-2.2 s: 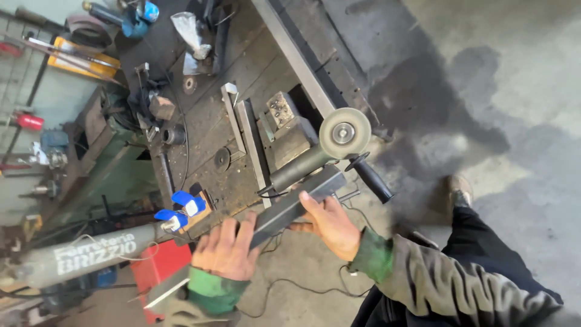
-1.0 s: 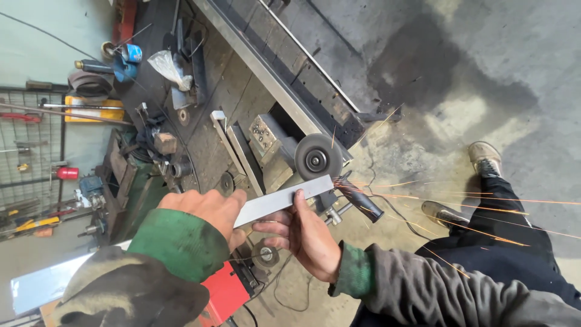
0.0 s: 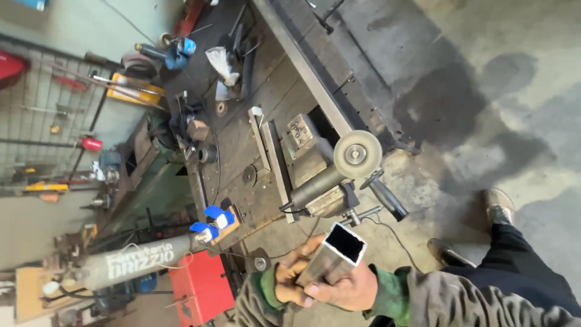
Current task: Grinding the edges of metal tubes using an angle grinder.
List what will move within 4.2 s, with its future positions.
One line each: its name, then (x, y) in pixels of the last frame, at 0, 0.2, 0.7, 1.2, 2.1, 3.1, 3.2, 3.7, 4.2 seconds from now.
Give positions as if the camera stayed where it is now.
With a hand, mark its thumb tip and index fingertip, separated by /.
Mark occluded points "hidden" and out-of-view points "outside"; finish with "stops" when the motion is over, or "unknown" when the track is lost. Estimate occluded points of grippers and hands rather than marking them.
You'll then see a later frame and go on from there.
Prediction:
square steel tube: (320, 271) (320, 278) (308, 270) (288, 263) (321, 246) (325, 234) (322, 236) (314, 268) (328, 255)
left hand: (309, 302)/(311, 287) (311, 313)/(330, 244) (316, 302)/(318, 269) outside/(244, 310) (329, 253)/(318, 226) (333, 246)/(319, 215) (329, 247)/(315, 218) (324, 292)/(330, 262) (337, 272)/(317, 239)
right hand: (311, 294)/(303, 253) (304, 309)/(297, 276) (302, 266)/(305, 226) (249, 296)/(248, 292) (326, 232)/(318, 229) (336, 223)/(323, 234) (331, 223)/(316, 233) (322, 241)/(300, 235) (329, 241)/(326, 231)

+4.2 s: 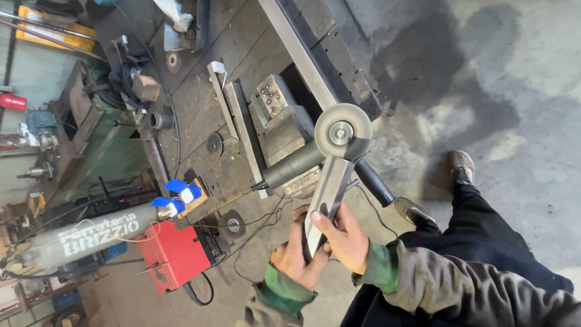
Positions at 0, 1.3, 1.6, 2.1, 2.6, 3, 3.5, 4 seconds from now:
square steel tube: (316, 232) (301, 233) (313, 238) (316, 225) (302, 223) (308, 241) (319, 232) (319, 227)
left hand: (325, 248)/(302, 215) (318, 250)/(290, 234) (314, 253)/(303, 231) (325, 239)/(308, 218) (310, 238)/(290, 216) (315, 269)/(296, 225) (321, 250)/(305, 220) (324, 243)/(306, 213)
right hand: (317, 217)/(312, 206) (305, 218)/(297, 217) (318, 217)/(303, 220) (321, 207)/(317, 204) (307, 205)/(301, 205) (317, 224)/(293, 221) (326, 207)/(316, 206) (323, 205)/(319, 206)

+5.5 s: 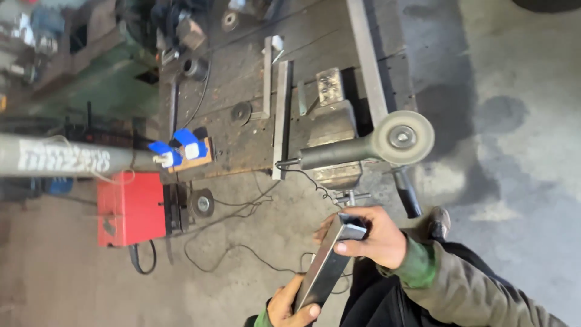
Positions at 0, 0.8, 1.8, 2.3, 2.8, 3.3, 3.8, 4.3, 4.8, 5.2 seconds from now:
square steel tube: (320, 280) (229, 125) stops
square steel tube: (282, 120) (282, 120) (353, 226) (353, 221) (350, 221) (334, 229) (350, 220) (342, 215) (345, 227) (356, 226)
left hand: (317, 309)/(315, 282) (278, 99)/(270, 103) (352, 276)/(335, 234) (350, 260)/(333, 226) (345, 261)/(331, 225) (322, 289)/(330, 249) (339, 261)/(333, 224) (332, 261)/(331, 224) (343, 281)/(338, 260) (346, 269)/(332, 248)
right hand: (338, 252)/(327, 232) (326, 234)/(320, 232) (358, 219)/(360, 196) (365, 211)/(363, 198) (357, 212)/(349, 207) (359, 219)/(332, 212) (366, 209)/(361, 200) (358, 203)/(346, 201) (376, 206)/(340, 201) (372, 213)/(364, 203)

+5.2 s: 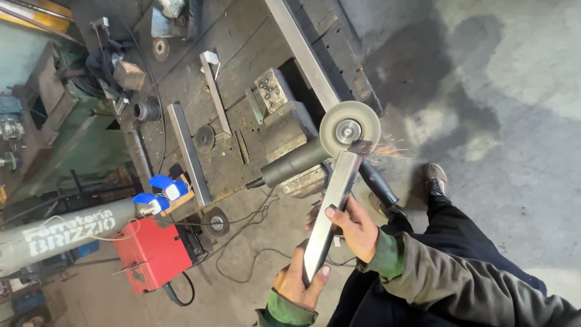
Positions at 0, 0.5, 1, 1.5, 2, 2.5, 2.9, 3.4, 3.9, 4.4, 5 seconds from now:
square steel tube: (329, 221) (323, 219) (311, 234) (313, 226) (320, 216) (300, 215) (286, 210) (289, 202) (277, 204) (309, 251) (311, 222)
left hand: (325, 270)/(310, 251) (320, 269)/(303, 248) (316, 284)/(296, 269) (317, 280)/(284, 249) (310, 264)/(292, 232) (292, 269)/(272, 233) (262, 262)/(255, 214) (261, 253)/(256, 204) (256, 254)/(245, 209) (306, 305)/(307, 282) (312, 275)/(289, 250)
right hand: (331, 212)/(323, 203) (326, 212)/(319, 205) (305, 227)/(302, 216) (314, 221)/(303, 203) (318, 210)/(311, 206) (300, 205)/(296, 204) (310, 189)/(286, 199) (311, 179)/(288, 194) (297, 188)/(277, 198) (309, 281)/(296, 240) (304, 209)/(308, 204)

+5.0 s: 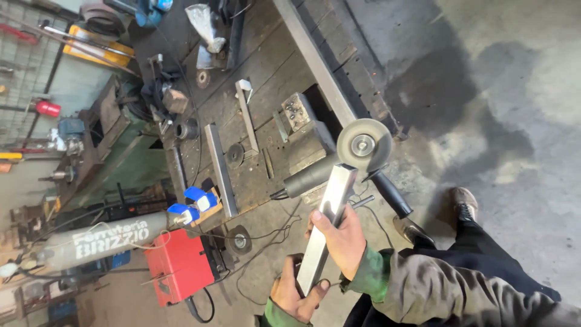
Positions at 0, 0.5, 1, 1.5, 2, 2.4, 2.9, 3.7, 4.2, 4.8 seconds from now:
square steel tube: (324, 232) (332, 226) (328, 223) (313, 247) (299, 202) (295, 197) (298, 192) (301, 191) (293, 201) (312, 270)
left hand: (325, 286)/(303, 261) (330, 274)/(317, 258) (323, 269)/(312, 259) (284, 284)/(310, 307) (262, 257)/(264, 251) (270, 231)/(249, 206) (271, 226)/(251, 206) (275, 225)/(253, 202) (264, 251)/(257, 229) (335, 323)/(331, 262)
right hand: (316, 218)/(320, 213) (329, 214)/(332, 209) (329, 207)/(329, 208) (327, 221)/(303, 213) (312, 192)/(300, 196) (317, 181)/(299, 194) (324, 177)/(301, 190) (328, 175)/(302, 185) (303, 202)/(298, 192) (291, 323)/(281, 301)

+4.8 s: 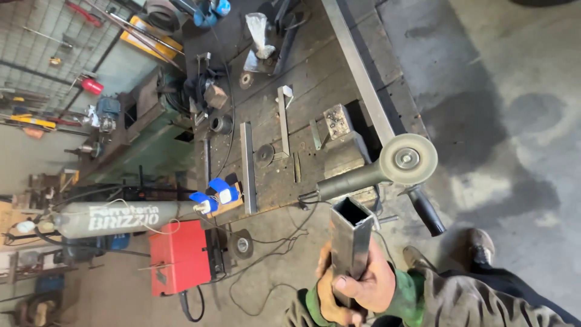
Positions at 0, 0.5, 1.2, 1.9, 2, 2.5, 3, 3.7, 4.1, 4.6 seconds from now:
square steel tube: (350, 254) (363, 235) (346, 235) (366, 226) (366, 227) (349, 230) (363, 239) (369, 238) (364, 239) (361, 259)
left hand: (358, 317)/(361, 257) (327, 294)/(358, 261) (348, 269)/(335, 243) (367, 253)/(351, 228) (366, 255)/(351, 228) (351, 256)/(334, 229) (364, 281)/(340, 255) (364, 280)/(342, 253) (360, 281)/(339, 259) (362, 314)/(371, 271)
right hand: (339, 285)/(326, 269) (351, 206)/(356, 193) (359, 250)/(352, 223) (373, 227)/(368, 231) (373, 226)/(364, 233) (359, 225)/(349, 234) (369, 239)/(368, 220) (367, 232)/(367, 224) (362, 234)/(359, 228) (368, 246)/(348, 242)

